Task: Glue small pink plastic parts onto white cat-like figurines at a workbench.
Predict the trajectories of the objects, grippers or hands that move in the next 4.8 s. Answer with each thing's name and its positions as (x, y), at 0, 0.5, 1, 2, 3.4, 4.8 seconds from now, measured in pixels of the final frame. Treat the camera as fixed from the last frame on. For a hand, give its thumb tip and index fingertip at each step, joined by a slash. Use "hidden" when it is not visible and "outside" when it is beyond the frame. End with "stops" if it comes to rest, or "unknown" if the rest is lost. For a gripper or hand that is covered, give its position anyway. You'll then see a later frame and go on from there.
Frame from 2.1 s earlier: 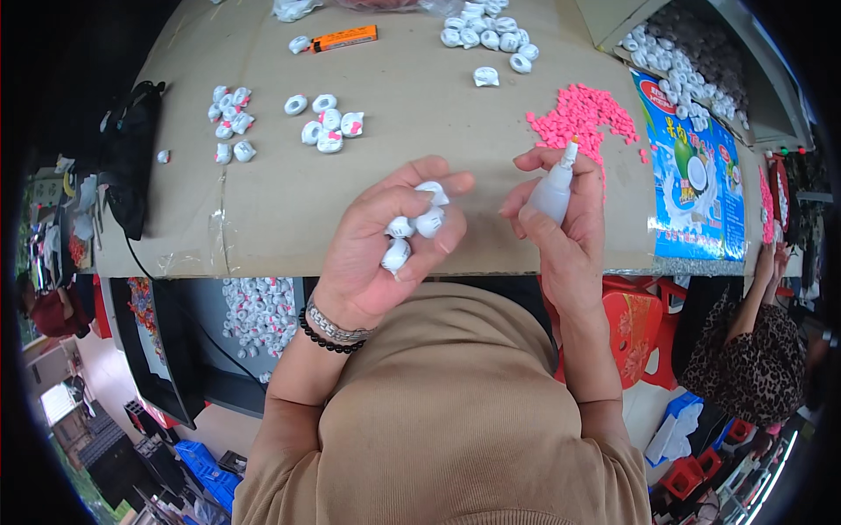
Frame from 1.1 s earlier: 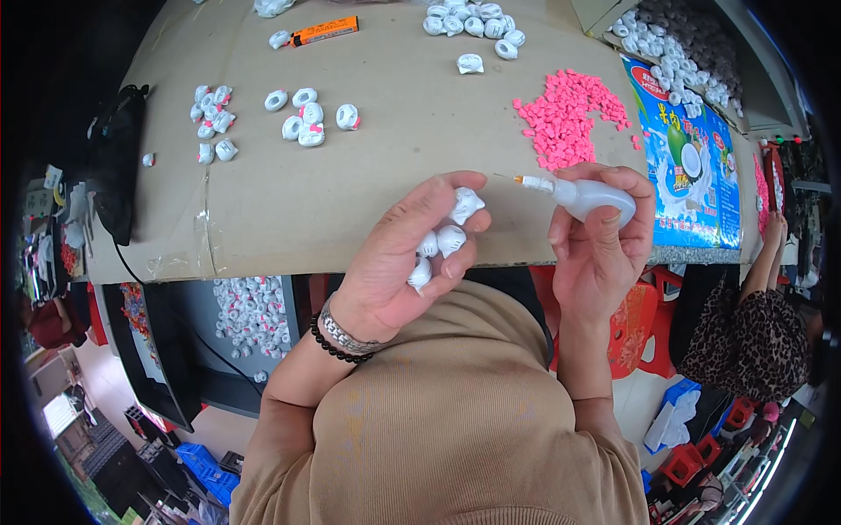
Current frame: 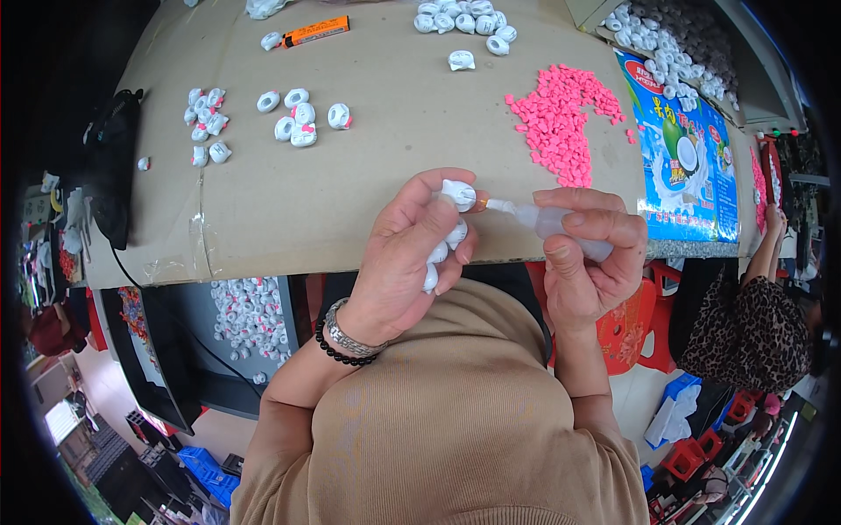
translucent needle-tip glue bottle: (562, 227) (557, 224) (560, 225) (627, 160) (529, 194) (573, 194)
white cat figurine: (457, 196) (459, 198) (453, 195) (297, 428) (335, 163) (470, 205)
white cat figurine: (456, 234) (457, 236) (453, 232) hidden (351, 204) (462, 246)
white cat figurine: (438, 252) (438, 254) (434, 251) hidden (338, 233) (445, 262)
white cat figurine: (430, 278) (430, 280) (428, 276) hidden (339, 263) (436, 286)
left hand: (450, 195)/(470, 180) (453, 200)/(470, 183) (452, 202)/(460, 177) (155, 518)/(307, 441) (309, 174)/(343, 151) (462, 208)/(475, 193)
right hand: (548, 239)/(578, 220) (538, 235)/(569, 217) (539, 239)/(570, 220) (611, 158)/(634, 153) (533, 187)/(530, 178) (545, 191)/(548, 186)

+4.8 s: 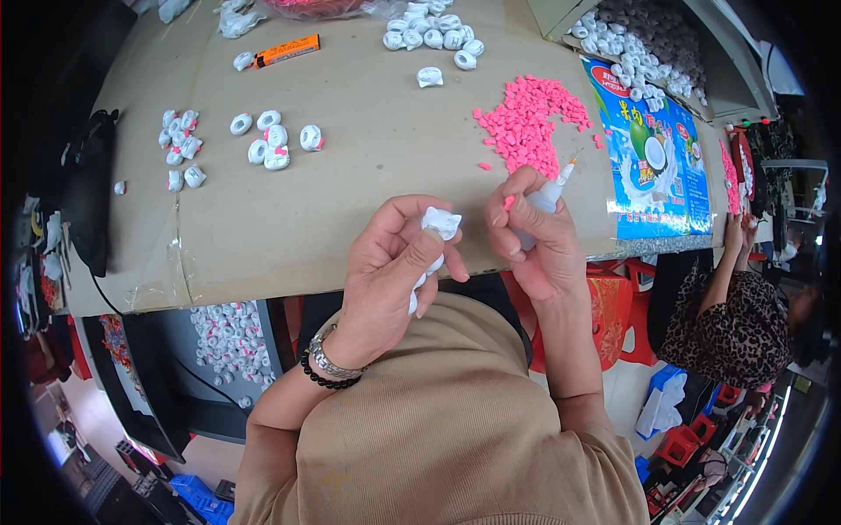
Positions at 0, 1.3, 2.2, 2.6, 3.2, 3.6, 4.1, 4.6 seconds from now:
translucent needle-tip glue bottle: (541, 205) (507, 249) (534, 232) (521, 212) (542, 217) (539, 238) (522, 238) (522, 236)
white cat figurine: (440, 223) (437, 231) (302, 155) stops
white cat figurine: (435, 262) hidden hidden (340, 188) (420, 205) (421, 211) (424, 216) (425, 218)
white cat figurine: (419, 280) hidden hidden (325, 232) (405, 244) (407, 254) (410, 259) (412, 260)
white cat figurine: (413, 303) hidden hidden (315, 257) (388, 283) (396, 289) (399, 293) (401, 294)
small pink plastic part: (509, 202) (447, 239) hidden hidden hidden hidden hidden hidden
left hand: (433, 226)/(445, 210) (434, 241)/(436, 214) (307, 167)/(298, 149) (338, 201)/(346, 159) (393, 190)/(439, 196) (412, 201)/(441, 190) (417, 214)/(440, 196) (417, 216)/(442, 202)
right hand: (513, 203)/(516, 198) (456, 234)/(463, 225) (478, 224)/(488, 215) (491, 219)/(516, 166) (530, 227)/(557, 199) (534, 252)/(552, 231) (508, 246)/(526, 233) (505, 244)/(526, 232)

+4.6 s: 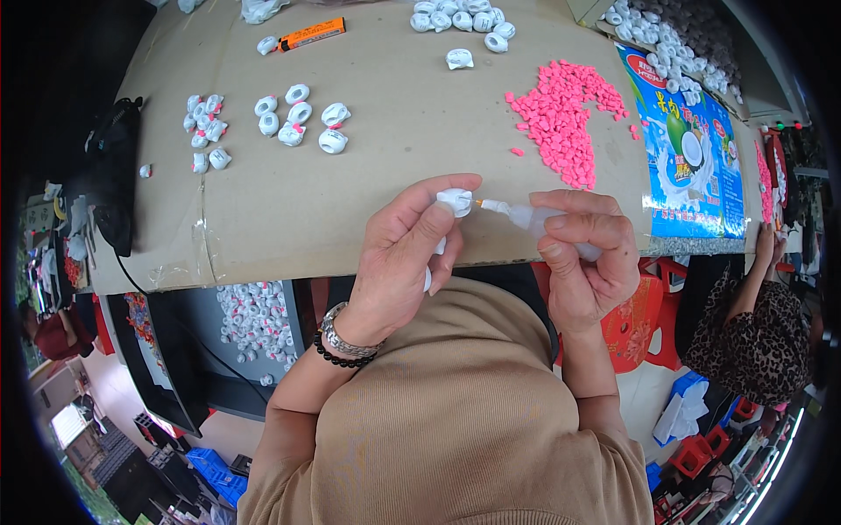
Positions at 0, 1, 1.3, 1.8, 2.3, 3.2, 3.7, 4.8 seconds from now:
translucent needle-tip glue bottle: (555, 226) (589, 163) (549, 150) (547, 170) (529, 198) (519, 210) (518, 216) (527, 271)
white cat figurine: (455, 202) (443, 200) (443, 208) (441, 198) (438, 196) (449, 203) (454, 213) (452, 238)
white cat figurine: (440, 245) (427, 244) (425, 250) (430, 244) (424, 241) (414, 237) hidden hidden
white cat figurine: (427, 280) (413, 278) (410, 283) (415, 279) hidden hidden hidden hidden
small pink plastic part: (516, 151) (516, 151) (516, 151) (497, 169) (473, 201) (466, 211) (469, 220) (458, 246)
left hand: (446, 200)/(474, 186) (432, 195)/(463, 189) (432, 203)/(456, 192) (435, 199)/(456, 185) (438, 203)/(446, 181) (450, 214)/(453, 183) (451, 221)/(457, 192) (457, 243)/(469, 213)
right hand: (537, 233)/(559, 221) (563, 169)/(585, 144) (530, 155)/(548, 140) (506, 176)/(505, 163) (480, 201)/(485, 188) (464, 214)/(481, 202) (473, 215)/(495, 203) (465, 245)/(476, 235)

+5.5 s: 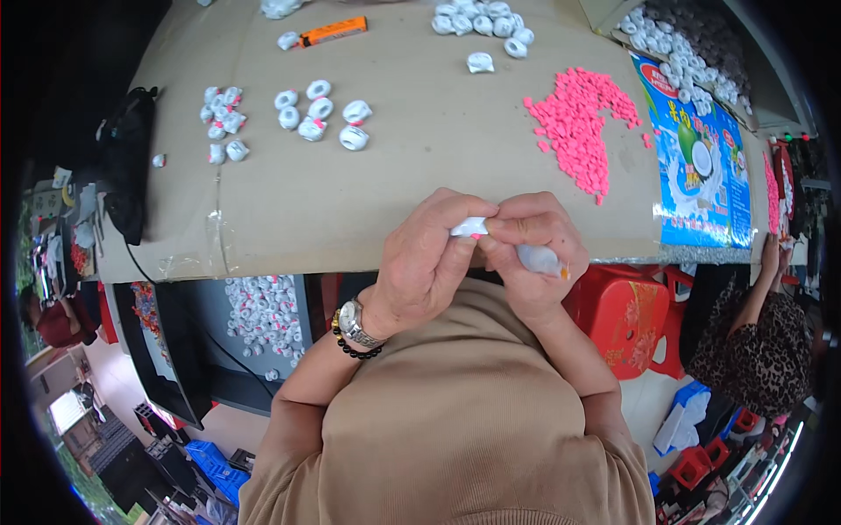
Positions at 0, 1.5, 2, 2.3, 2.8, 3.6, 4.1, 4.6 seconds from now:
translucent needle-tip glue bottle: (539, 257) (603, 212) (589, 237) (581, 238) (576, 237) (572, 245) (621, 198) (574, 153)
white cat figurine: (469, 227) (349, 90) stops
white cat figurine: hidden (428, 272) (447, 278) (449, 281) (448, 282) (447, 279) (436, 276) (433, 284)
left hand: (469, 234)/(482, 209) (446, 184)/(486, 170) (465, 198)/(489, 176) (468, 203)/(491, 180) (470, 209)/(491, 187) (468, 209)/(477, 182) (451, 201)/(469, 178) (452, 208)/(473, 189)
right hand: (483, 238)/(495, 225) (597, 219)/(617, 196) (576, 258)/(602, 228) (567, 255)/(595, 229) (555, 251)/(585, 230) (543, 263)/(578, 241) (592, 205)/(638, 180) (559, 155)/(568, 138)

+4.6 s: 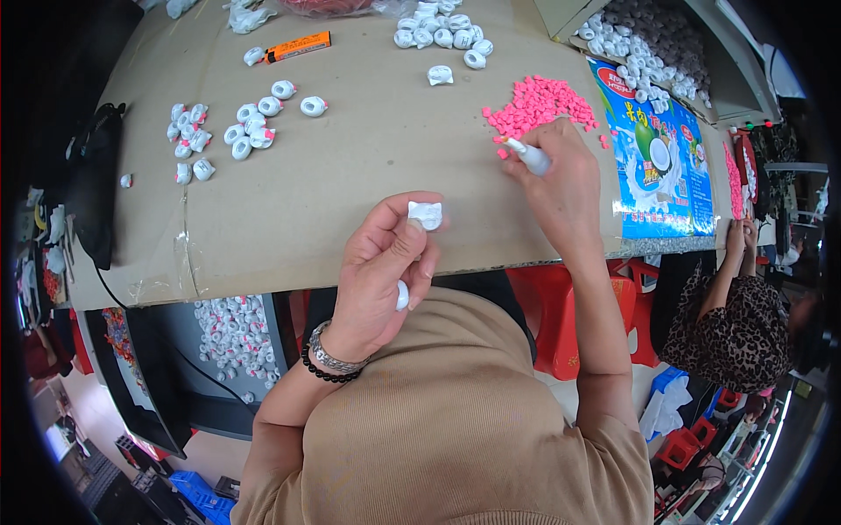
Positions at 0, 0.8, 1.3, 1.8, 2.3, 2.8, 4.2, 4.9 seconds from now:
translucent needle-tip glue bottle: (534, 159) (527, 200) (500, 217) (497, 210) (497, 227) (500, 251) (539, 195) (560, 228)
white cat figurine: (424, 214) (419, 204) (427, 212) (437, 220) (424, 212) (427, 228) (298, 141) (298, 141)
white cat figurine: (402, 295) (405, 289) hidden hidden hidden hidden (417, 195) (427, 203)
small pink plastic part: (502, 154) (469, 203) (442, 218) (445, 224) (432, 220) (435, 235) (297, 128) hidden
left hand: (417, 220)/(436, 200) (418, 214)/(427, 188) (428, 226)/(428, 192) (431, 228)/(439, 201) (424, 223)/(433, 195) (424, 237)/(437, 215) (413, 198)/(437, 174) (404, 202)/(435, 171)
right hand: (518, 161)/(526, 145) (476, 198)/(479, 192) (446, 218)/(460, 209) (450, 216)/(470, 203) (446, 222)/(454, 206) (449, 239)/(455, 228) (532, 199)/(546, 166) (561, 238)/(586, 215)

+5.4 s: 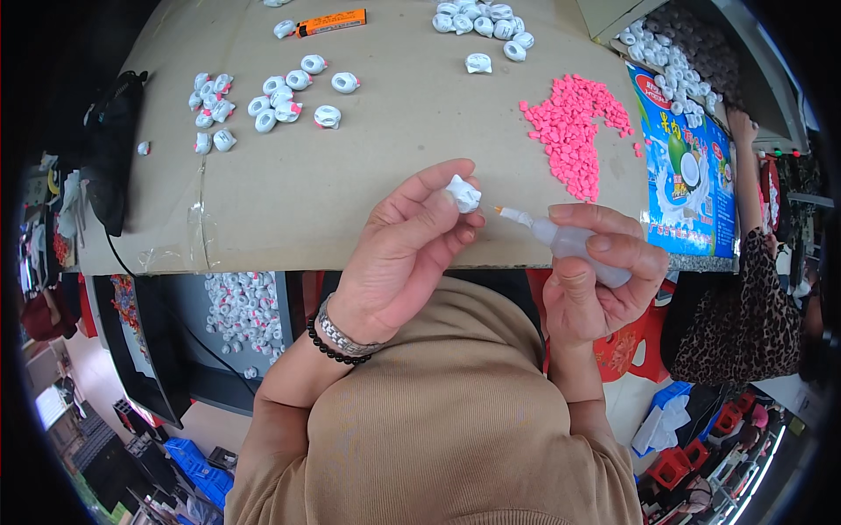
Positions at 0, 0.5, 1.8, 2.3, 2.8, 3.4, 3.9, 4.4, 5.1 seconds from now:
translucent needle-tip glue bottle: (581, 249) (571, 250) (567, 253) (615, 161) (548, 139) (541, 165) (532, 164) (528, 221) (517, 229)
white cat figurine: (463, 194) (466, 200) (459, 197) (450, 199) (448, 207) (438, 205) (429, 199) (457, 200) (452, 202)
left hand: (450, 200)/(466, 166) (457, 205)/(474, 169) (457, 211)/(460, 170) (444, 206)/(455, 173) (438, 214)/(453, 179) (424, 214)/(442, 179) (417, 201)/(433, 168) (455, 212)/(456, 177) (447, 213)/(456, 177)
right hand: (565, 268)/(605, 248) (542, 267)/(578, 245) (534, 265)/(578, 248) (585, 158)/(619, 137) (549, 140)/(556, 132) (543, 165)/(525, 151) (536, 164)/(531, 156) (469, 217)/(485, 203) (467, 217)/(482, 198)

